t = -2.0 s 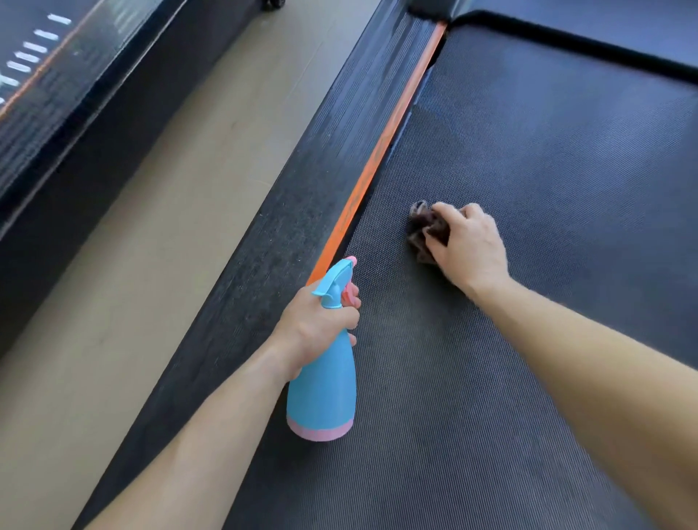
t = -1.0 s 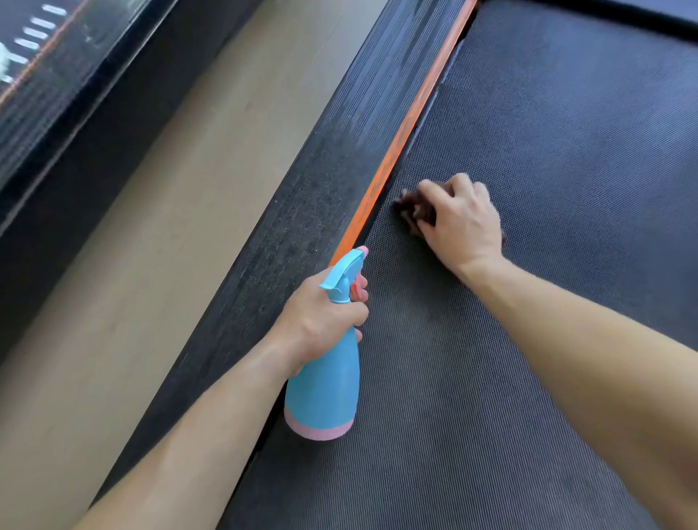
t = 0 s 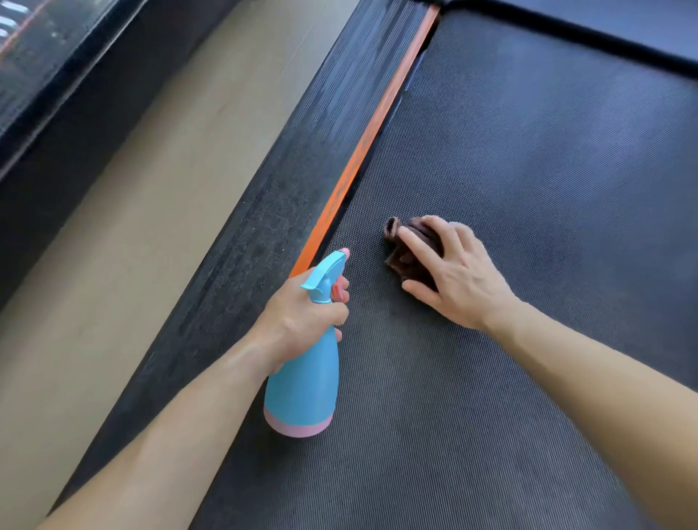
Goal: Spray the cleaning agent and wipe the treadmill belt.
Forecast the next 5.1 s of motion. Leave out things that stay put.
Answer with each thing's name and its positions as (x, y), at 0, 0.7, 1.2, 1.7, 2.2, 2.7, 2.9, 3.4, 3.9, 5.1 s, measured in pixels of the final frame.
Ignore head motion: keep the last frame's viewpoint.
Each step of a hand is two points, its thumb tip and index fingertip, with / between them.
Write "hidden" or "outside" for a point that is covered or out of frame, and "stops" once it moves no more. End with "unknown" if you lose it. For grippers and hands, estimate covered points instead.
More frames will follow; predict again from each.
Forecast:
blue and pink spray bottle: (306, 361) (298, 359) (312, 360) (409, 391) (381, 408) (368, 401) (367, 409) (361, 402) (362, 397) (350, 401)
crumpled brown cloth: (413, 249) (387, 302) (403, 302) (525, 362) (535, 325) (451, 342) (506, 260) (491, 260) (478, 270) (474, 308)
left hand: (338, 314)/(351, 289) (335, 310)/(349, 275) (349, 313)/(360, 286) (457, 360)/(467, 334) (428, 376)/(429, 361) (415, 365)/(427, 332) (415, 373)/(426, 348) (409, 366)/(413, 344) (408, 360)/(417, 330) (409, 376)/(418, 347)
right hand: (406, 278)/(408, 224) (379, 314)/(388, 286) (392, 316)/(401, 288) (509, 366)/(533, 343) (515, 329)/(542, 308) (439, 358)/(447, 334) (491, 265)/(507, 248) (479, 266)/(494, 251) (466, 274)/(481, 260) (465, 318)/(478, 302)

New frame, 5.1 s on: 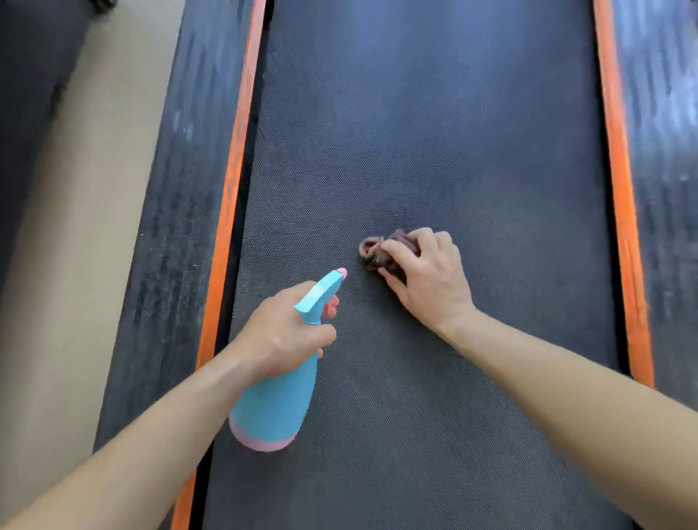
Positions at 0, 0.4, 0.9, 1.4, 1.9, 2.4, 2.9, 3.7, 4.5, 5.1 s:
blue and pink spray bottle: (284, 377) (384, 358) (427, 345) (389, 357) (381, 307) (369, 316) (375, 311) (402, 329) (477, 348) (461, 325)
crumpled brown cloth: (389, 252) (496, 323) (525, 335) (522, 307) (481, 253) (469, 241) (454, 248) (494, 242) (537, 354) (560, 273)
left hand: (327, 336)/(339, 307) (441, 329)/(438, 315) (481, 320)/(474, 307) (437, 325)/(443, 299) (422, 267)/(428, 240) (413, 273)/(415, 249) (415, 270)/(426, 242) (446, 297)/(467, 261) (536, 327)/(530, 318) (522, 299)/(518, 284)
right hand: (384, 265)/(392, 246) (488, 332)/(500, 307) (514, 343)/(529, 322) (508, 313)/(527, 292) (472, 263)/(485, 246) (460, 251)/(473, 237) (448, 259)/(459, 245) (485, 252)/(498, 235) (525, 367)/(539, 344) (546, 283)/(566, 267)

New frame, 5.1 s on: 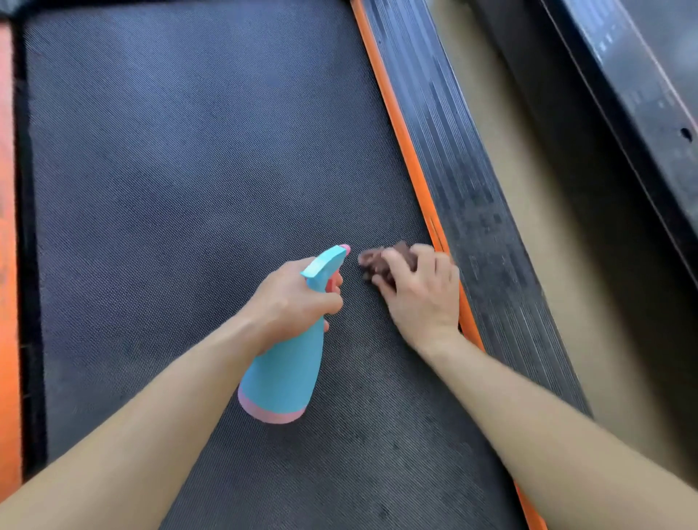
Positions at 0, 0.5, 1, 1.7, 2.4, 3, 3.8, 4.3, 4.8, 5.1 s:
blue and pink spray bottle: (290, 349) (274, 359) (262, 359) (258, 361) (252, 371) (240, 379) (235, 364) (302, 391) (325, 426) (320, 463)
crumpled brown cloth: (388, 263) (408, 281) (384, 176) (388, 193) (366, 231) (334, 259) (312, 234) (375, 395) (398, 389) (406, 430)
left hand: (335, 306)/(341, 289) (317, 313)/(322, 301) (303, 311)/(311, 298) (300, 312)/(308, 299) (297, 324)/(305, 308) (283, 334)/(296, 313) (278, 319)/(287, 300) (338, 352)/(346, 332) (378, 392)/(379, 372) (375, 425)/(377, 408)
right hand: (379, 276)/(391, 257) (400, 297)/(419, 275) (390, 188)/(395, 185) (390, 203)/(402, 201) (361, 241)/(369, 223) (329, 269)/(335, 254) (307, 241)/(317, 226) (370, 408)/(380, 379) (391, 398)/(400, 376) (398, 442)/(410, 417)

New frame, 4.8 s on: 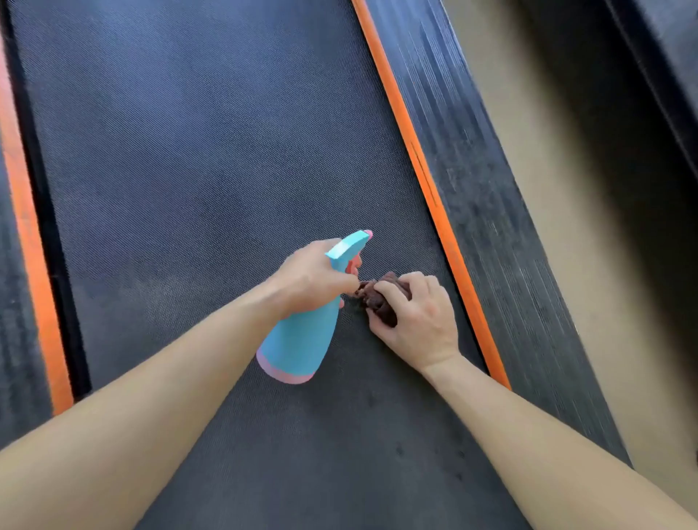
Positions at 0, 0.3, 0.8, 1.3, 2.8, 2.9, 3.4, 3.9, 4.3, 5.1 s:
blue and pink spray bottle: (308, 319) (304, 349) (300, 386) (238, 426) (203, 388) (196, 391) (181, 399) (177, 409) (221, 383) (267, 358)
crumpled brown cloth: (382, 298) (390, 333) (398, 359) (386, 328) (291, 228) (291, 256) (271, 236) (259, 269) (322, 344) (385, 244)
left hand: (351, 287)/(357, 276) (352, 317)/(355, 305) (352, 347)/(343, 345) (290, 385)/(283, 378) (237, 335)/(243, 314) (228, 338)/(235, 319) (213, 345)/(216, 334) (208, 356)/(218, 334) (254, 335)/(261, 316) (307, 318)/(314, 305)
right hand: (375, 306)/(384, 287) (382, 342)/(393, 322) (390, 370)/(400, 345) (381, 339)/(389, 314) (285, 237)/(298, 219) (288, 269)/(298, 253) (268, 246)/(281, 226) (256, 279)/(265, 260) (322, 355)/(319, 333) (380, 253)/(395, 243)

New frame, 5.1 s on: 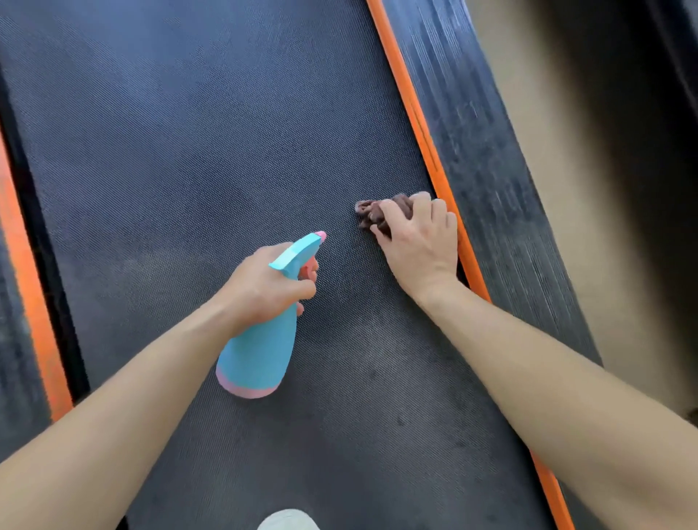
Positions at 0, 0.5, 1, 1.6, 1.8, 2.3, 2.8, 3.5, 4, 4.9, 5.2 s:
blue and pink spray bottle: (265, 329) (279, 338) (267, 340) (153, 440) (138, 472) (149, 502) (136, 507) (102, 515) (97, 495) (80, 481) (79, 483)
crumpled brown cloth: (385, 214) (404, 208) (410, 240) (261, 264) (245, 267) (254, 357) (254, 360) (155, 265) (180, 313) (132, 319) (104, 306)
left hand: (306, 288)/(312, 275) (323, 297)/(330, 285) (307, 297)/(313, 280) (184, 381)/(195, 356) (158, 406)/(173, 358) (171, 432)/(173, 420) (159, 435)/(162, 424) (101, 447)/(117, 405) (99, 426)/(114, 407) (85, 410)/(98, 396) (75, 418)/(93, 394)
right hand: (380, 223)/(395, 213) (399, 217)/(416, 211) (405, 247)/(421, 239) (260, 275)/(269, 256) (242, 278)/(253, 260) (254, 366)/(253, 343) (251, 370)/(250, 345) (147, 277)/(153, 252) (177, 326)/(179, 305) (133, 332)/(136, 311) (103, 317)/(106, 291)

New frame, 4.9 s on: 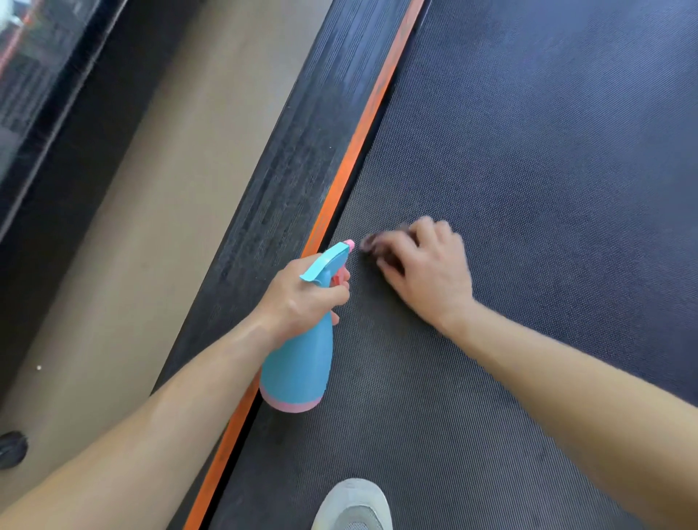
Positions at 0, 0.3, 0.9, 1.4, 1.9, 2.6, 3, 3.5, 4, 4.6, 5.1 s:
blue and pink spray bottle: (302, 340) (299, 340) (276, 347) (273, 345) (273, 336) (276, 341) (274, 336) (276, 343) (288, 333) (347, 332) (382, 324)
crumpled brown cloth: (388, 246) (374, 220) (370, 175) (373, 167) (336, 252) (367, 173) (343, 233) (344, 254) (368, 262) (477, 237) (493, 270)
left hand: (343, 293)/(346, 287) (335, 293)/(341, 282) (314, 294)/(328, 257) (310, 291)/(316, 271) (308, 282)/(315, 262) (312, 287)/(319, 275) (311, 283)/(317, 275) (311, 288)/(319, 272) (323, 281)/(334, 259) (391, 287)/(391, 281) (435, 286)/(435, 270)
right hand: (384, 256)/(393, 242) (369, 229)/(382, 210) (362, 186)/(379, 172) (368, 178)/(381, 161) (335, 264)/(343, 246) (359, 185)/(374, 173) (342, 244)/(348, 225) (348, 263)/(353, 241) (368, 274)/(373, 251) (470, 244)/(479, 227) (489, 279)/(495, 260)

